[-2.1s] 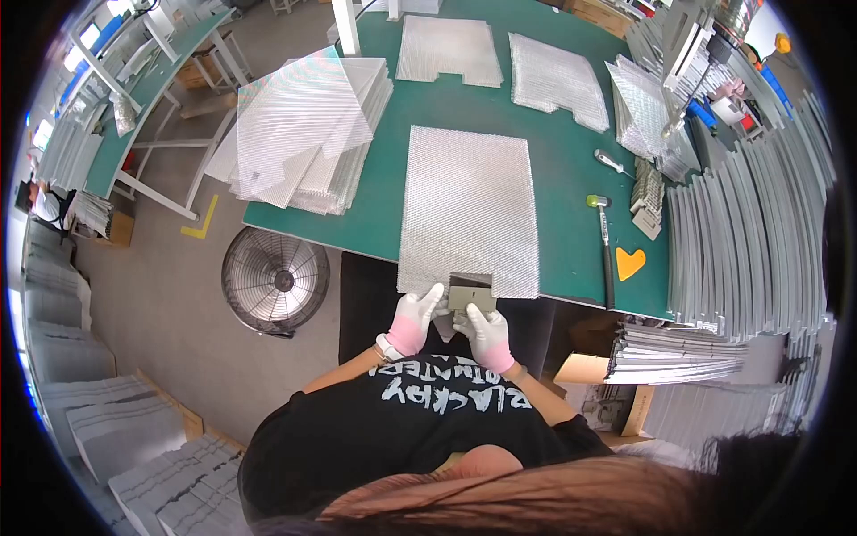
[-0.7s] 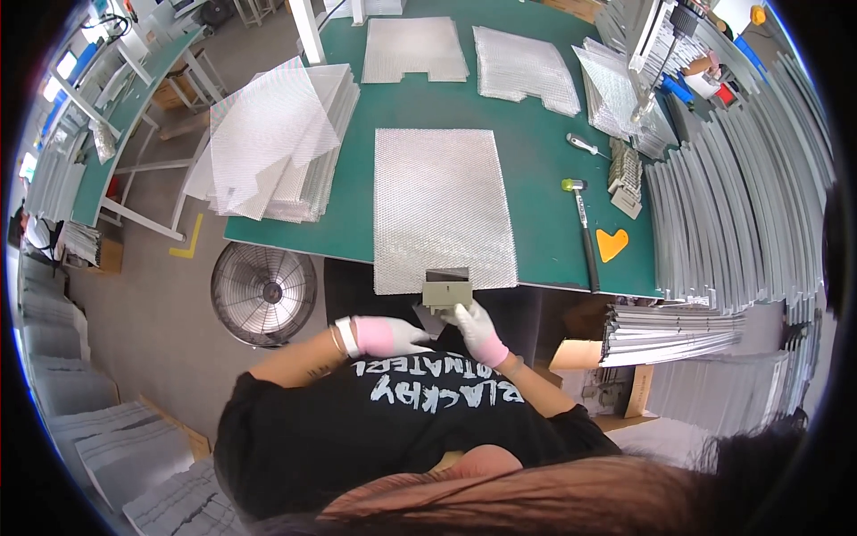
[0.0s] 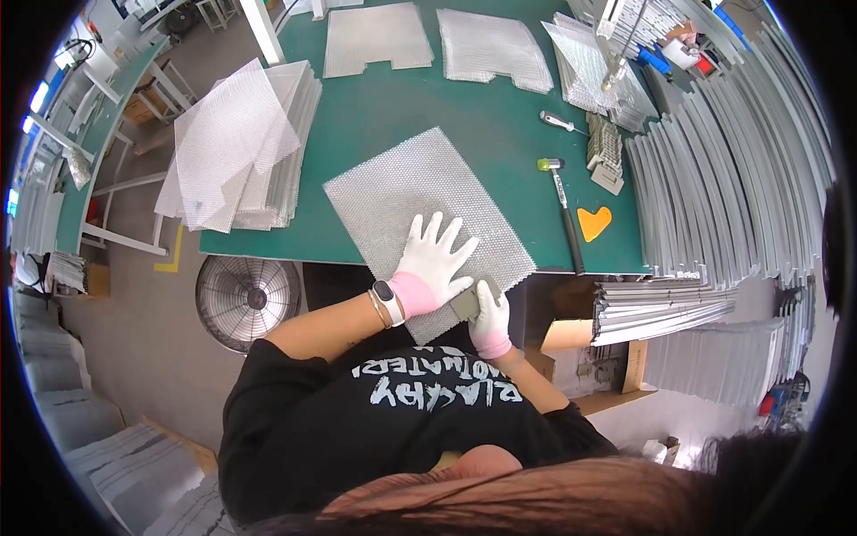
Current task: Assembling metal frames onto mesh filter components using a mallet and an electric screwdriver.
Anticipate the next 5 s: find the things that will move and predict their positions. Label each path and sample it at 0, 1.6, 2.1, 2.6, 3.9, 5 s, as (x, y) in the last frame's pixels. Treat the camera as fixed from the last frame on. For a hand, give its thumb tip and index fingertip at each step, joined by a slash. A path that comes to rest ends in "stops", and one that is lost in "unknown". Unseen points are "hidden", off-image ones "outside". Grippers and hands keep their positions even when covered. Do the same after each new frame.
layered silver mesh filter panel: (428, 228) (418, 163) stops
gray latch plate: (474, 297) (410, 249) stops
bent aluminum frame strip: hidden hidden hidden hidden (571, 369) (484, 271)
left hand: (469, 279)/(474, 237) (457, 331)/(468, 310) (441, 313)/(449, 300) (450, 311)/(458, 297) (355, 307)/(379, 313) (467, 200)/(479, 200)
right hand: (485, 286)/(474, 284) (605, 297)/(601, 290) (601, 291)/(601, 286) (583, 289)/(590, 285) (714, 281)/(695, 297) (486, 248)/(493, 216)

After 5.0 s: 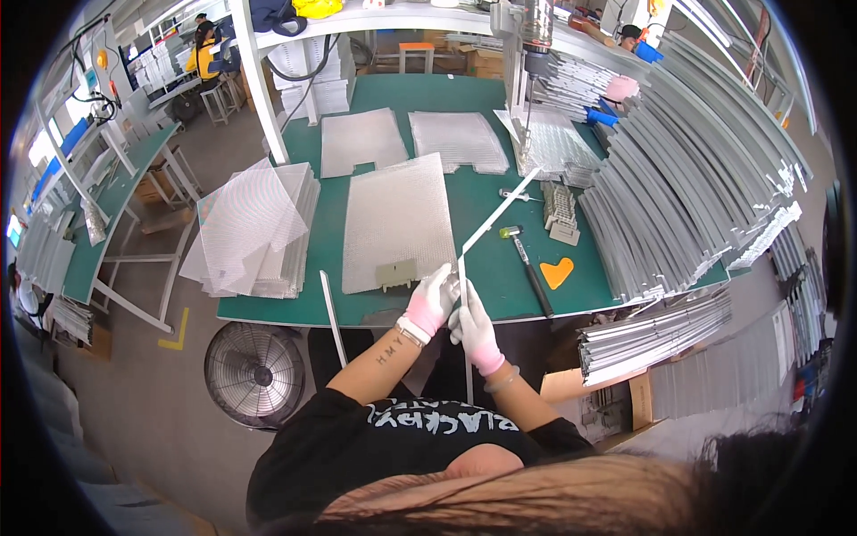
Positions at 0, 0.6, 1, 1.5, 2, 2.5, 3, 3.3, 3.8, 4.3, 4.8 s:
layered silver mesh filter panel: (398, 225) (398, 225) (398, 225) (398, 225) (427, 214) (391, 215) (370, 57) (428, 43) (418, 55) (415, 114) (419, 154)
gray latch plate: (396, 273) (396, 273) (396, 273) (396, 273) (426, 264) (401, 306) (380, 187) (414, 163) (411, 176) (409, 208) (404, 222)
bent aluminum frame strip: (466, 328) (470, 335) (472, 332) (479, 328) (493, 329) (493, 339) (484, 251) (490, 240) (485, 246) (478, 254) (488, 237)
left hand: (445, 271)/(455, 270) (446, 259)/(453, 260) (455, 264)/(463, 267) (354, 276)/(353, 266) (362, 272)/(358, 257) (312, 317)/(321, 310) (280, 216)/(278, 200) (321, 187)/(314, 176) (325, 206)/(321, 186) (350, 222)/(348, 203) (345, 190)/(345, 167)
right hand: (465, 308)/(468, 282) (465, 299)/(466, 278) (465, 290)/(465, 270) (458, 266)/(460, 265) (479, 271)/(470, 254) (474, 297)/(468, 262) (475, 177)/(477, 172) (488, 173)/(507, 190) (485, 188)/(501, 200) (477, 218)/(477, 201) (495, 184)/(506, 196)

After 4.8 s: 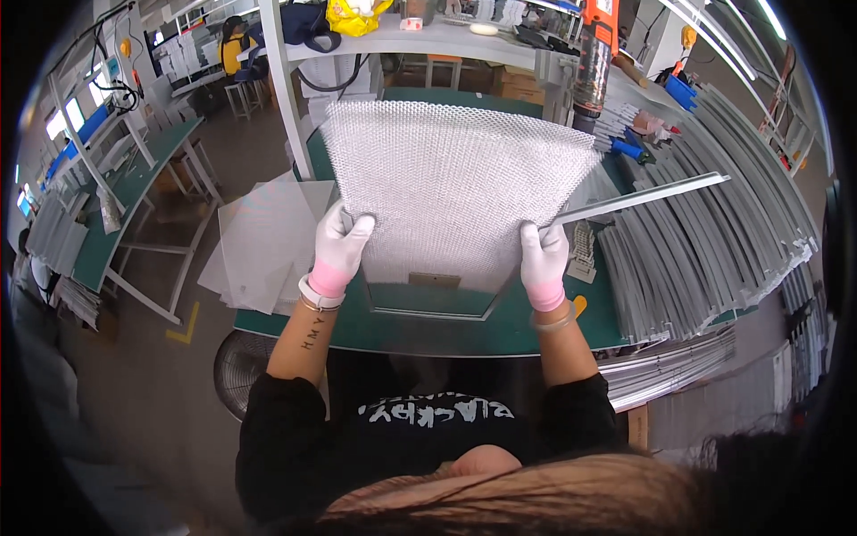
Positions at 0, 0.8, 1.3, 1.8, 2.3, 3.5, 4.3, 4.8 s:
layered silver mesh filter panel: (449, 198) (435, 263) (429, 265) (431, 328) (431, 259) (419, 272) stops
gray latch plate: (434, 280) (430, 313) (424, 291) (424, 291) (419, 289) (410, 304) stops
bent aluminum frame strip: (509, 281) (518, 272) (502, 268) (502, 312) (505, 259) (408, 233) (404, 222) (409, 222)
left hand: (371, 224)/(372, 200) (374, 279)/(372, 264) (358, 257)/(358, 247) (329, 366)/(362, 374) (365, 247)/(364, 241) (377, 242)/(327, 209) (359, 228)/(340, 208) (360, 230)/(350, 213)
right hand: (519, 228)/(529, 240) (494, 277)/(501, 259) (518, 240)/(515, 236) (534, 382)/(532, 360) (526, 241)/(534, 191) (460, 251)/(421, 227) (459, 238)/(419, 215) (464, 239)/(436, 215)

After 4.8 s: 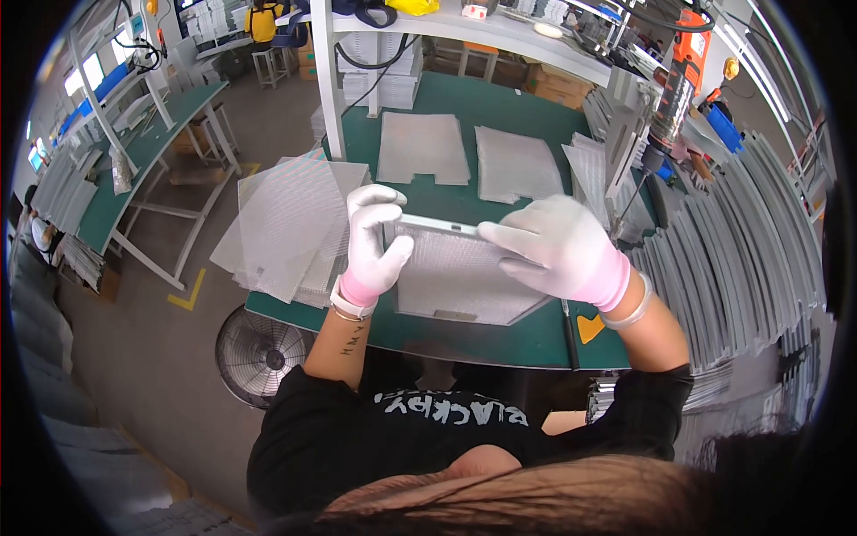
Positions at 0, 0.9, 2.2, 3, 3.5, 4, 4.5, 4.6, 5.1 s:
layered silver mesh filter panel: (462, 277) (447, 236) (452, 237) (455, 235) (456, 236) (456, 231) (455, 228) (455, 226) (440, 229)
gray latch plate: (455, 315) (397, 219) stops
bent aluminum frame strip: (462, 229) (465, 212) (466, 212) (466, 203) (465, 202) (465, 202) (463, 201) (462, 201) (449, 198)
mallet with yellow-green tip: (569, 332) (651, 303) (584, 312) (563, 319) stops
orange electric screwdriver with screw feeder: (678, 87) (678, 87) (678, 87) (699, 128) (658, 134) (658, 129) (627, 136) stops
left hand: (403, 228)/(397, 211) (554, 278)/(571, 235) (561, 276)/(548, 254) (562, 259)/(546, 260) (568, 260)/(559, 255) (564, 262)/(566, 252) (565, 264)/(567, 255) (567, 265)/(567, 258) (562, 270)/(557, 257)
right hand: (519, 256)/(496, 228) (642, 348)/(658, 309) (580, 348)/(588, 315) (725, 95)/(711, 72) (674, 116)/(658, 93) (678, 121)/(648, 119) (637, 145)/(597, 104) (637, 147)/(592, 106) (639, 179)/(567, 133)

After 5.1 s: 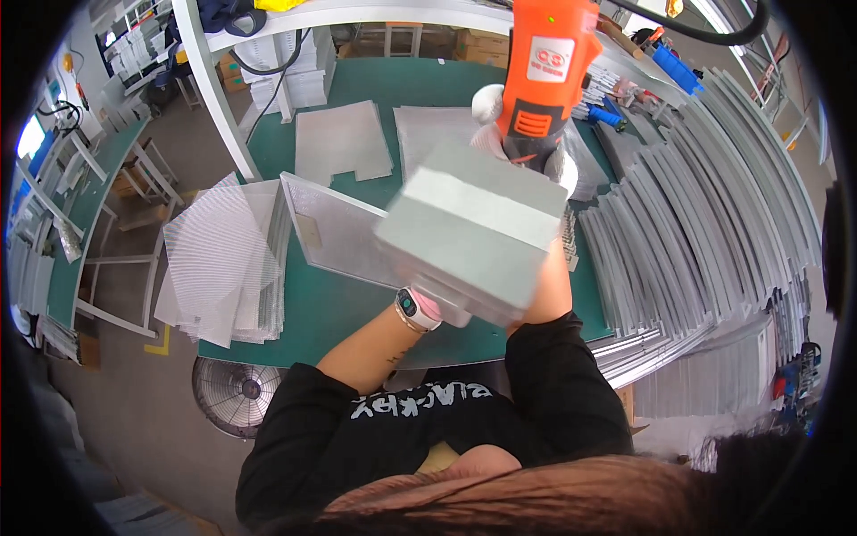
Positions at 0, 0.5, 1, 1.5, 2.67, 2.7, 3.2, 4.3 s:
layered silver mesh filter panel: (355, 239) (352, 263) (373, 344) (460, 394) (473, 400) (472, 400) (444, 389) (772, 256)
gray latch plate: (308, 230) (321, 269) (334, 301) hidden hidden hidden hidden hidden
bent aluminum frame strip: (359, 202) (351, 256) (423, 321) (453, 367) (490, 395) (486, 392) (436, 356) (736, 256)
orange electric screwdriver with screw feeder: (540, 100) (594, 75) (547, 95) (545, 151) (514, 234) (512, 232) (619, 47) (628, 28)
left hand: (503, 259)/(493, 246) (475, 322)/(454, 322) (347, 339)/(335, 319) (442, 378)/(437, 365) (456, 396)/(461, 364) (456, 397)/(460, 366) (424, 366)/(413, 350) (213, 263)/(191, 259)
right hand: (567, 157)/(461, 108) (650, 83)/(587, 25) (596, 125)/(527, 55) (568, 211)/(508, 118) (514, 320)/(441, 264) (513, 317)/(438, 261) (637, 68)/(625, 32) unknown

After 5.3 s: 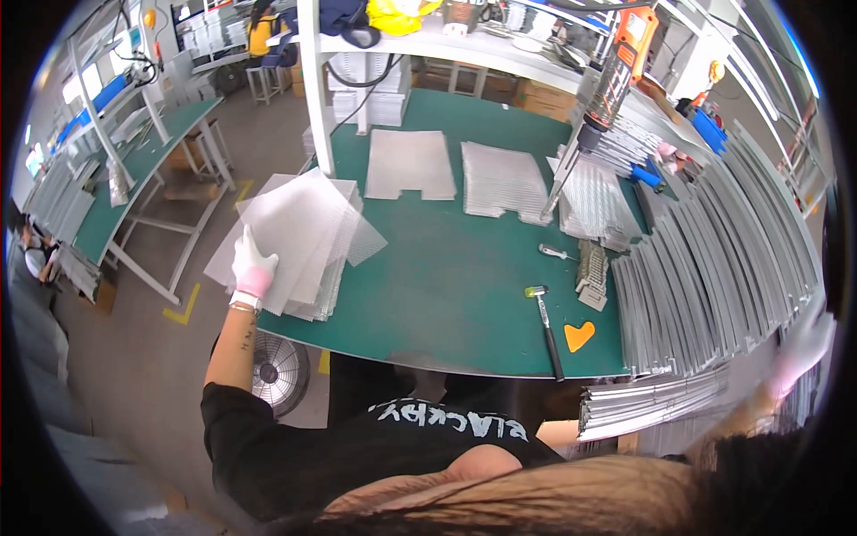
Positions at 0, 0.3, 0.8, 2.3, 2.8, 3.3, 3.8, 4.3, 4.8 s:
thin notched mesh sheet: (308, 228) (283, 225) (376, 270) (472, 283) (465, 289) (463, 290) (450, 283) stops
corrugated notched mesh sheet: (503, 178) (503, 178) (503, 178) (503, 178) (503, 178) (503, 178) (503, 178) (493, 177) (500, 149)
left hand: (271, 254)/(243, 224) (248, 238)/(237, 223) (268, 285)/(250, 263) (416, 310)/(402, 280) (412, 322)/(408, 290) (411, 321)/(407, 291) (406, 339)/(407, 307) (407, 322)/(405, 295) (400, 278)/(411, 257)
right hand: (791, 300)/(797, 286) (486, 303)/(484, 278) (433, 288)/(438, 252) (501, 327)/(522, 301) (491, 334)/(515, 306) (490, 333)/(507, 313) (507, 258)/(516, 251) (517, 197)/(543, 185) (535, 199)/(572, 187)

